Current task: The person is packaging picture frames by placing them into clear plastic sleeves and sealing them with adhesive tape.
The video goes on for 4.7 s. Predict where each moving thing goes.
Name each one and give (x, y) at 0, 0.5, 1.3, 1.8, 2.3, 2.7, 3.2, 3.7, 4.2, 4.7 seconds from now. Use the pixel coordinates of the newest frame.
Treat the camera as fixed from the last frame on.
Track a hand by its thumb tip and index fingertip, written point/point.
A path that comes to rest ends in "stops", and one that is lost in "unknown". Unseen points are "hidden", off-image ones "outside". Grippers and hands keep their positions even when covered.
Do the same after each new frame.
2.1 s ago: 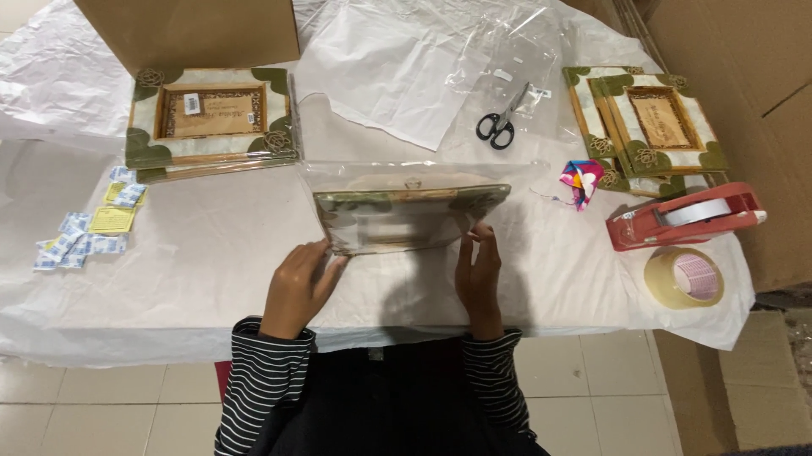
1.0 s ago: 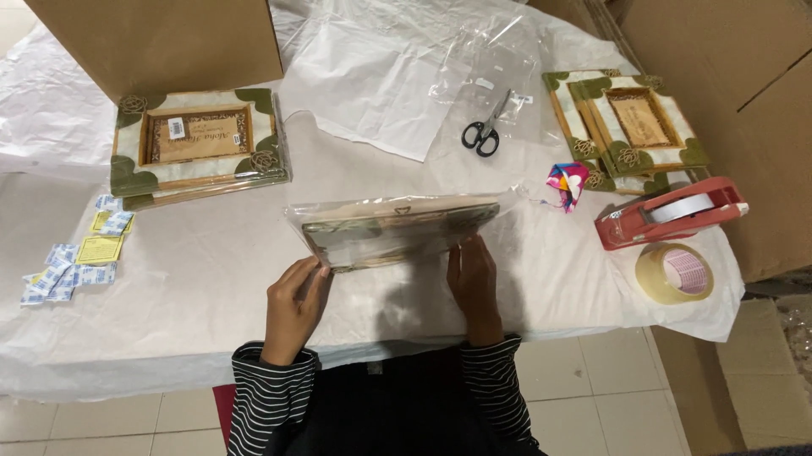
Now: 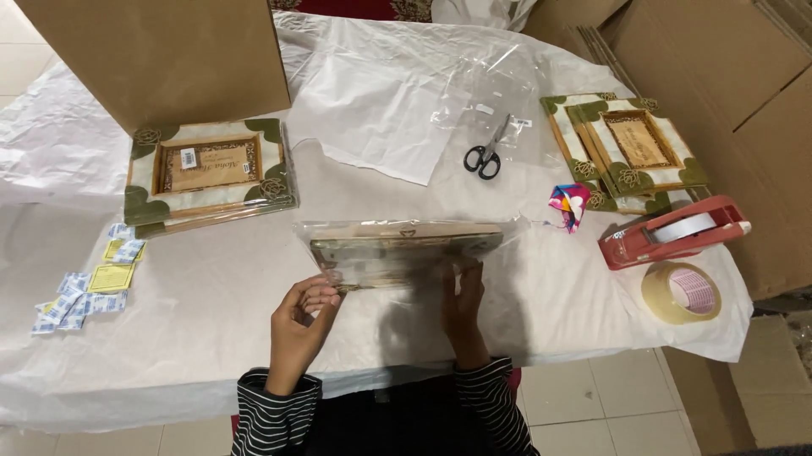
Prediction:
green and white picture frame in clear sleeve: (403, 256) (403, 244) (407, 236) (405, 237) (404, 234) (403, 232) (401, 235) (405, 240) stops
left hand: (336, 299)/(328, 281) (321, 302)/(323, 271) (321, 299)/(328, 272) (331, 308)/(334, 276) (340, 313)/(338, 282) (341, 315)/(340, 286) (337, 310)/(319, 282) (353, 265)/(342, 239) (352, 271)/(347, 254) (348, 288)/(342, 269)
right hand: (450, 268)/(449, 266) (449, 272)/(449, 267) (454, 274)/(457, 275) (456, 273)/(461, 279) (454, 269)/(457, 264) (462, 270)/(454, 260) (466, 266)/(458, 255) (467, 264)/(456, 259) (463, 267)/(457, 272) (463, 270)/(456, 271)

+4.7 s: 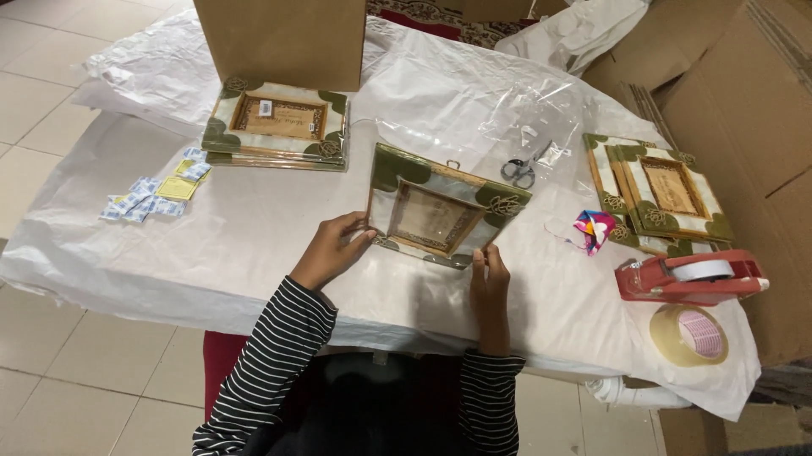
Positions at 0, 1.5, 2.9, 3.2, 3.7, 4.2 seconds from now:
left hand: (378, 233)/(376, 218) (371, 243)/(370, 247) (385, 245)/(383, 247) (382, 243)/(379, 248) (378, 245)/(376, 246) (389, 250)/(384, 247)
right hand: (481, 254)/(474, 256) (482, 261)/(476, 253) (450, 256)/(465, 251) stops

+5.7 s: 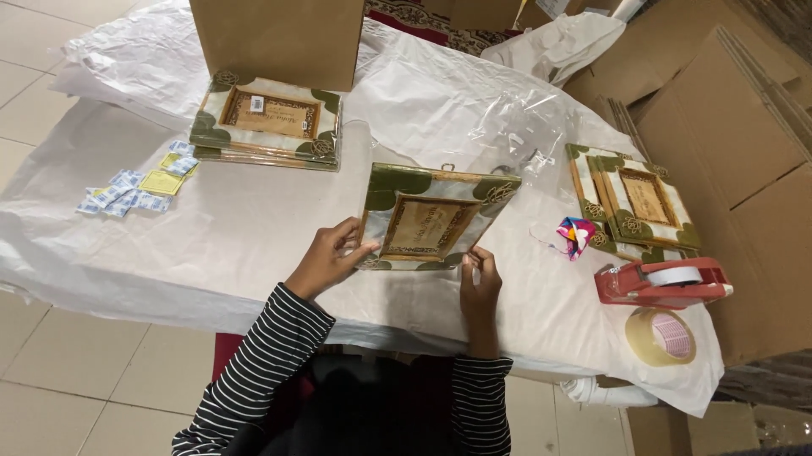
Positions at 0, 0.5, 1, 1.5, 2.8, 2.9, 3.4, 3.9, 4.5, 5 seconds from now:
green and white picture frame in clear sleeve: (430, 220) (427, 217) (409, 208) (402, 223) (397, 211) (400, 210) (402, 209) (406, 210) (413, 222) (378, 247)
left hand: (378, 249)/(373, 234) (369, 252)/(356, 246) (369, 236)/(351, 194) (378, 244)/(376, 218) (370, 263)/(373, 247) (366, 259)/(370, 246) (361, 260)/(369, 248) (374, 267)/(384, 267) (337, 256)/(309, 223) (324, 239)/(304, 223)
right hand: (469, 258)/(472, 249) (462, 259)/(458, 257) (420, 279)/(458, 240) (423, 289)/(446, 244) (427, 267)/(435, 248) (427, 269)/(437, 249) (430, 268)/(436, 248) (437, 273)/(439, 251) (433, 298)/(435, 329) (426, 292)/(439, 315)

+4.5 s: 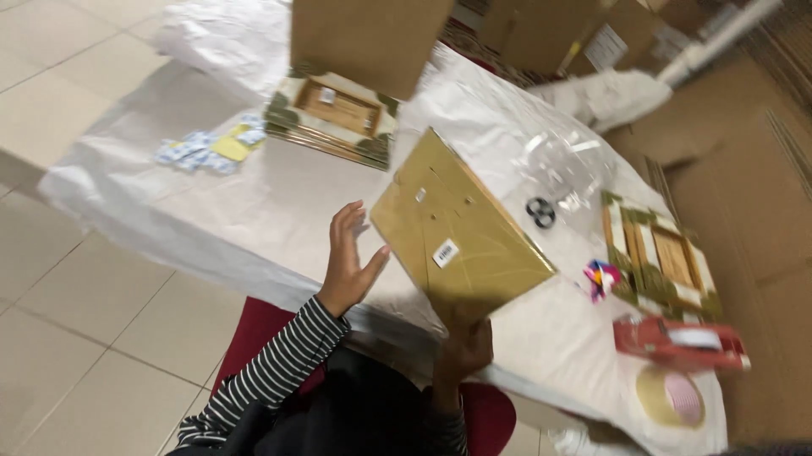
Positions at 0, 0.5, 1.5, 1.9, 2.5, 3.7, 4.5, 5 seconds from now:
green and white picture frame in clear sleeve: (457, 231) (417, 248) (413, 239) (415, 239) (411, 238) (421, 249) (434, 240) (426, 233)
yellow paper label: (230, 148) (230, 148) (230, 148) hidden hidden (491, 303) (502, 313) (436, 333)
blue and white silica gel packet: (219, 165) (219, 165) hidden hidden hidden (505, 287) (503, 293) (432, 315)
left hand: (387, 246)/(367, 211) (371, 230)/(355, 211) (344, 220)/(338, 201) (251, 253)/(245, 233) (275, 234)/(262, 216) (377, 227)/(363, 210) (451, 314)/(460, 299) (429, 303)/(433, 296)
right hand: (463, 307)/(459, 337) (452, 301)/(460, 326) (233, 175)/(213, 156) (234, 160)/(217, 152) (219, 158)/(198, 146) (504, 293)/(508, 303) (517, 300)/(518, 300) (445, 327)/(440, 317)

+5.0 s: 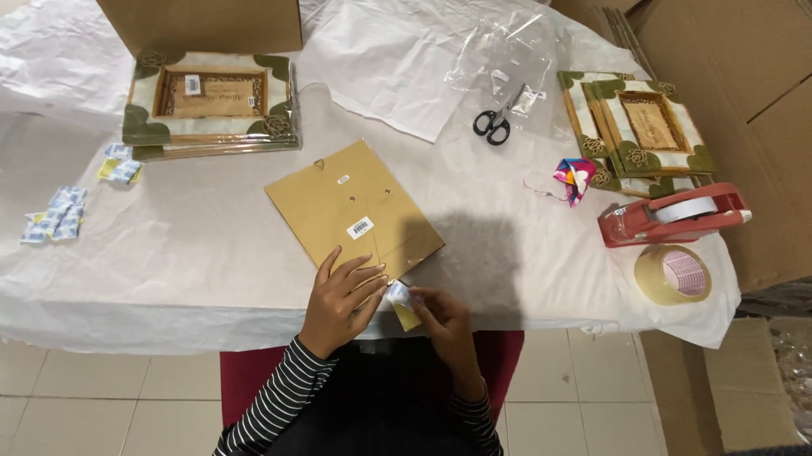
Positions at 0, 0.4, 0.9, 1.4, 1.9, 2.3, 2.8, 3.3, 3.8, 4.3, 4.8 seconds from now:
green and white picture frame in clear sleeve: (355, 215) (352, 218) (352, 217) (356, 216) (354, 216) (352, 212) (352, 213) (362, 227) (387, 251) (389, 235) (391, 231)
yellow paper label: (406, 314) (408, 298) (406, 292) (414, 291) (402, 267) (394, 244) (417, 267) stops
blue and white silica gel packet: (398, 294) (400, 282) (392, 272) (393, 271) (384, 267) (383, 262) (395, 288) stops
left hand: (385, 289)/(386, 281) (384, 289)/(386, 283) (382, 288)/(386, 282) (384, 290)/(388, 281) (383, 287)/(388, 280) (382, 285)/(385, 277) (387, 294)/(386, 282) (376, 308)/(384, 304) (360, 330)/(374, 322) (368, 313)/(379, 307) (365, 308)/(378, 305)
right hand: (414, 304)/(408, 293) (411, 284)/(418, 280) (401, 287)/(404, 273) (415, 302)/(412, 304) (403, 286)/(395, 278) (395, 284)/(392, 263) (421, 278)/(440, 249) (434, 288)/(425, 263) (423, 329)/(437, 309) (541, 280)/(586, 259) (660, 206)/(677, 218)

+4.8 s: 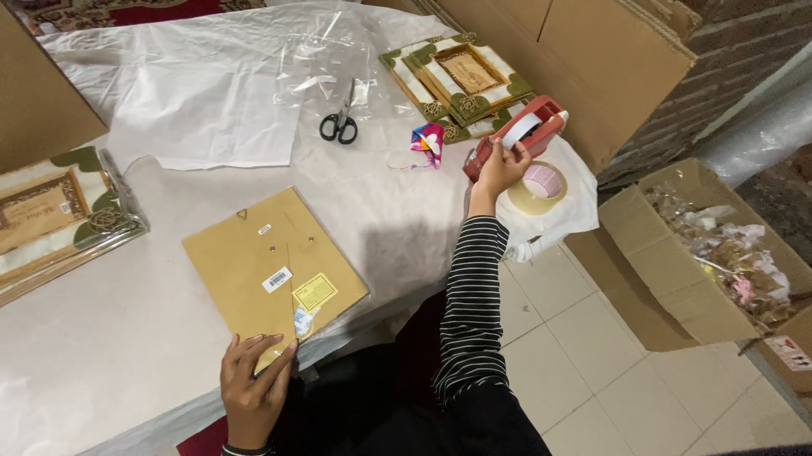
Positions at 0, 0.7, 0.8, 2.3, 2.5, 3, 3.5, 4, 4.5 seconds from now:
strip of clear tape: hidden hidden hidden hidden hidden (486, 152) (486, 154) (480, 159) (423, 199)
right hand: (501, 140)/(518, 143) (497, 140)/(510, 145) (495, 142)/(508, 146) (486, 149)/(503, 152) (487, 150)/(503, 151) (488, 152)/(504, 152) (490, 154)/(504, 151) (483, 157)/(507, 154) (424, 197)/(426, 194)

